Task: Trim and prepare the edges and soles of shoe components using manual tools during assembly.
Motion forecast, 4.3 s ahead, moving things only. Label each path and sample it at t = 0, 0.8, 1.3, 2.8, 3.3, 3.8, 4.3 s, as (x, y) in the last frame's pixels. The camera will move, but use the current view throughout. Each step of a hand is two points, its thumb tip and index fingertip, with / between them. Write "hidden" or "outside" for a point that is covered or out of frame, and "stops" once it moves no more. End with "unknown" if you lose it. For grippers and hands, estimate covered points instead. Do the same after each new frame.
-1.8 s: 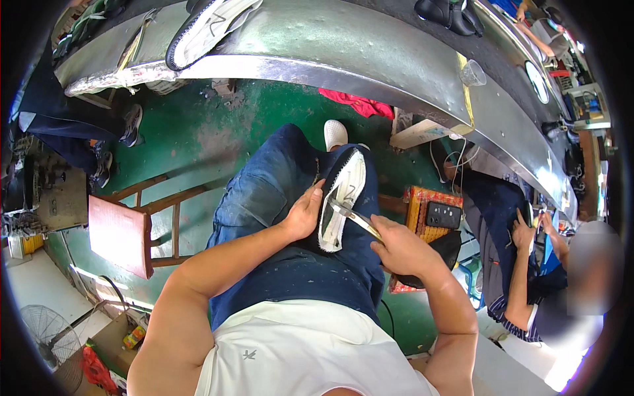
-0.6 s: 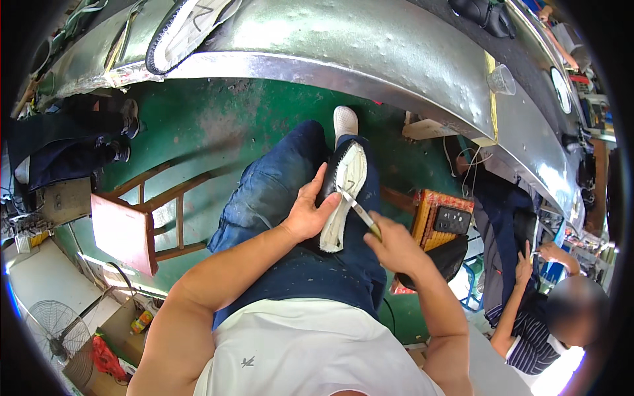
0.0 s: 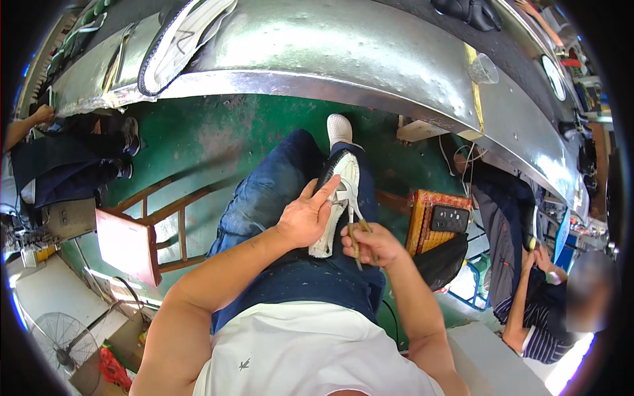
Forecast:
metal lasting pliers: (354, 216) (356, 178) (347, 206) (342, 226) (358, 226) (345, 218) (386, 192)
left hand: (327, 206)/(335, 177) (329, 209)/(328, 174) (329, 218)/(309, 177) (309, 221)/(300, 200) (326, 210)/(309, 184) (330, 230)/(308, 186) (332, 179)/(329, 173)
right hand: (354, 230)/(343, 234) (362, 191)/(365, 209) (353, 225)/(361, 224) (349, 246)/(364, 241) (363, 240)/(367, 248) (348, 234)/(358, 234) (390, 219)/(395, 213)

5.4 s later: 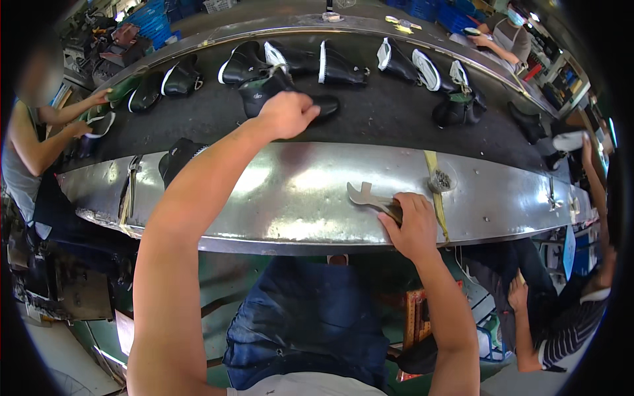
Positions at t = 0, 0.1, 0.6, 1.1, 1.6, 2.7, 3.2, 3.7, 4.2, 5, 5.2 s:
metal lasting pliers: (376, 202) (373, 201) (371, 213) (367, 212) (366, 194) (322, 321) (325, 338) (317, 318) (329, 327) (338, 313) (346, 329)
black ankle boot with white insole: (282, 101) (299, 101) stops
black ankle boot with white insole: (291, 57) (291, 57) (302, 64) (293, 63) (288, 16) (292, 321) (302, 329) (301, 327) (305, 325) (314, 319) (314, 318)
left hand: (317, 109)/(305, 106) (313, 67)/(310, 71) (291, 43)/(283, 51) (275, 48)/(273, 51) outside/(259, 6) (285, 324)/(276, 278) (295, 310)/(298, 283) (293, 305)/(293, 282) (299, 300)/(301, 281) (297, 342)/(291, 306) (305, 350)/(288, 313)
right hand: (384, 215)/(398, 198) (384, 217)/(397, 199) (379, 225)/(393, 207) (373, 228)/(388, 206) (374, 213)/(388, 196) (297, 353)/(314, 325) (321, 361)/(320, 353) (318, 335)/(323, 327) (334, 347)/(340, 344) (327, 335)/(338, 321) (340, 346)/(343, 339)

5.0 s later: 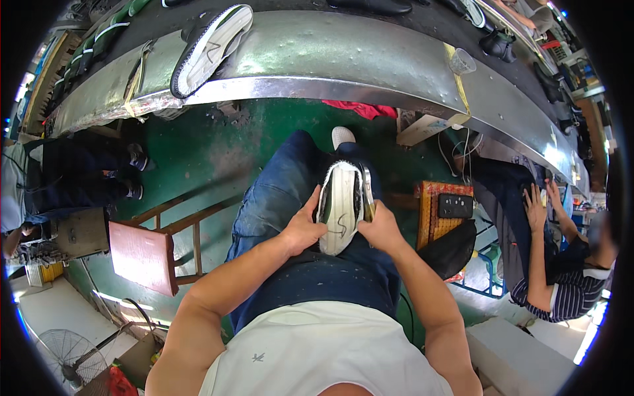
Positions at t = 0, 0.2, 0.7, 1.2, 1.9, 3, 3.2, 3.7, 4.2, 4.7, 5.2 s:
metal lasting pliers: (369, 196) (380, 211) (361, 219) (348, 221) (362, 207) (360, 202) (357, 188) (374, 186) (360, 188) (366, 200) (392, 209)
black ankle boot with white insole: (340, 206) (341, 204) (350, 204) (339, 196) (349, 200) (341, 189) stops
left hand: (325, 226)/(318, 187) (334, 236)/(314, 196) (339, 232)/(320, 200) (310, 193)/(315, 191) (340, 230)/(317, 196) (321, 196)/(314, 181) (324, 198)/(315, 180) (333, 206)/(336, 181) (336, 217)/(344, 193) (334, 230)/(317, 191) (360, 172)/(353, 134)
right hand: (357, 220)/(366, 208) (374, 230)/(374, 225) (386, 233)/(385, 220) (353, 236)/(358, 227) (375, 222)/(389, 216) (376, 213)/(374, 200) (373, 201)/(377, 188) (375, 200)/(385, 198) (363, 197)/(375, 201) (371, 214)/(376, 224) (387, 228)/(383, 223)

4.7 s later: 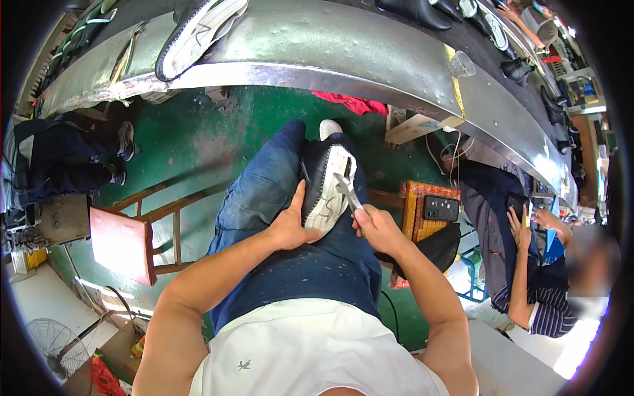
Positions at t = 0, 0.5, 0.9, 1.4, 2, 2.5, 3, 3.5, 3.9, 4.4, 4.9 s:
metal lasting pliers: (352, 198) (378, 208) (359, 214) (350, 207) (347, 197) (346, 184) (361, 192) (352, 162) (345, 198) (375, 178) (389, 30)
black ankle boot with white insole: (328, 186) (327, 194) (333, 196) (335, 197) (330, 186) (328, 187) (333, 187) (334, 190) (331, 194) (328, 182) outside
left hand: (317, 226)/(301, 185) (348, 170)/(343, 130) (314, 172)/(325, 177) (314, 196)/(314, 183) (326, 187)/(313, 168) (323, 190)/(305, 165) (325, 190)/(328, 165) (328, 196)/(316, 162) (323, 227)/(306, 180) (330, 167)/(322, 163) outside
right hand: (355, 213)/(360, 223) (371, 228)/(367, 222) (366, 242)/(366, 232) (372, 228)/(378, 219) (353, 217)/(357, 210) (346, 202)/(348, 210) (365, 203)/(359, 214) (354, 177)/(359, 195) (349, 214)/(359, 214) (380, 200)/(382, 198) (395, 44)/(410, 40)

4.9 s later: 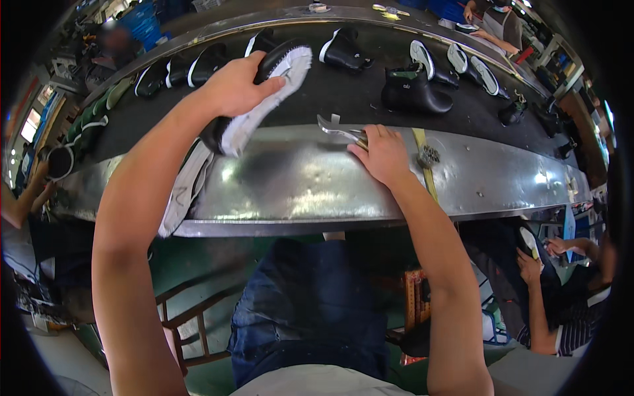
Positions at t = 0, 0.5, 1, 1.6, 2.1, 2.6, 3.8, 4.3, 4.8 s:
metal lasting pliers: (344, 133) (354, 111) (350, 112) (368, 91) (349, 176) (287, 241) (294, 236) (350, 308) (338, 284)
black ankle boot with white insole: (260, 99) (239, 71) (254, 82) stops
black ankle boot with white insole: (344, 52) (344, 52) (357, 52) (280, 99) (244, 179) (236, 153) (249, 173) (240, 169) (305, 295)
left hand: (275, 85)/(262, 67) (288, 78)/(274, 77) (341, 47)/(329, 52) (233, 95)/(244, 91) (253, 155)/(228, 129) (253, 120)/(234, 116) (264, 131)/(233, 110) (257, 131)/(224, 118) (305, 341)/(329, 342)
right hand: (353, 148)/(368, 135) (358, 126)/(372, 116) (356, 130)/(369, 117) (362, 108)/(380, 97) (341, 208)/(341, 199) (289, 270)/(293, 263) (288, 253)/(294, 270) (350, 330)/(341, 320) (336, 294)/(311, 284)

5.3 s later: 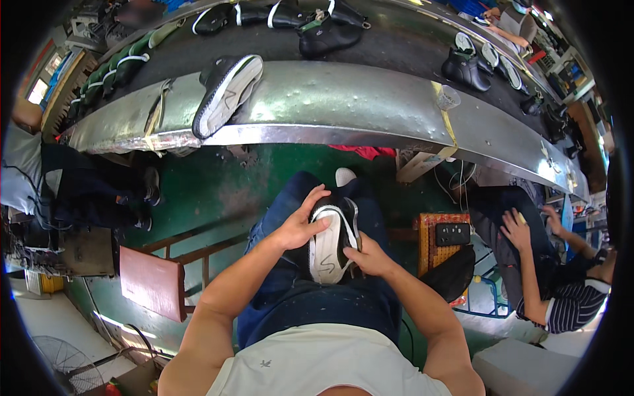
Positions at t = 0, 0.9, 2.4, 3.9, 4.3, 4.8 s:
metal lasting pliers: (356, 230) (349, 227) (359, 255) (337, 248) (349, 224) (356, 229)
black ankle boot with white insole: (331, 239) (328, 242) (346, 236) (329, 230) (333, 230) (335, 236)
left hand: (329, 219)/(329, 192) (326, 216)/(331, 194) (340, 263)/(324, 226) (309, 220)/(314, 219) (318, 222)/(315, 212) (327, 240)/(330, 216)
right hand: (343, 250)/(346, 238) (350, 244)/(355, 240) (376, 271)/(373, 250) (343, 261)/(348, 255) (363, 234)/(365, 225) (369, 243)/(372, 240)

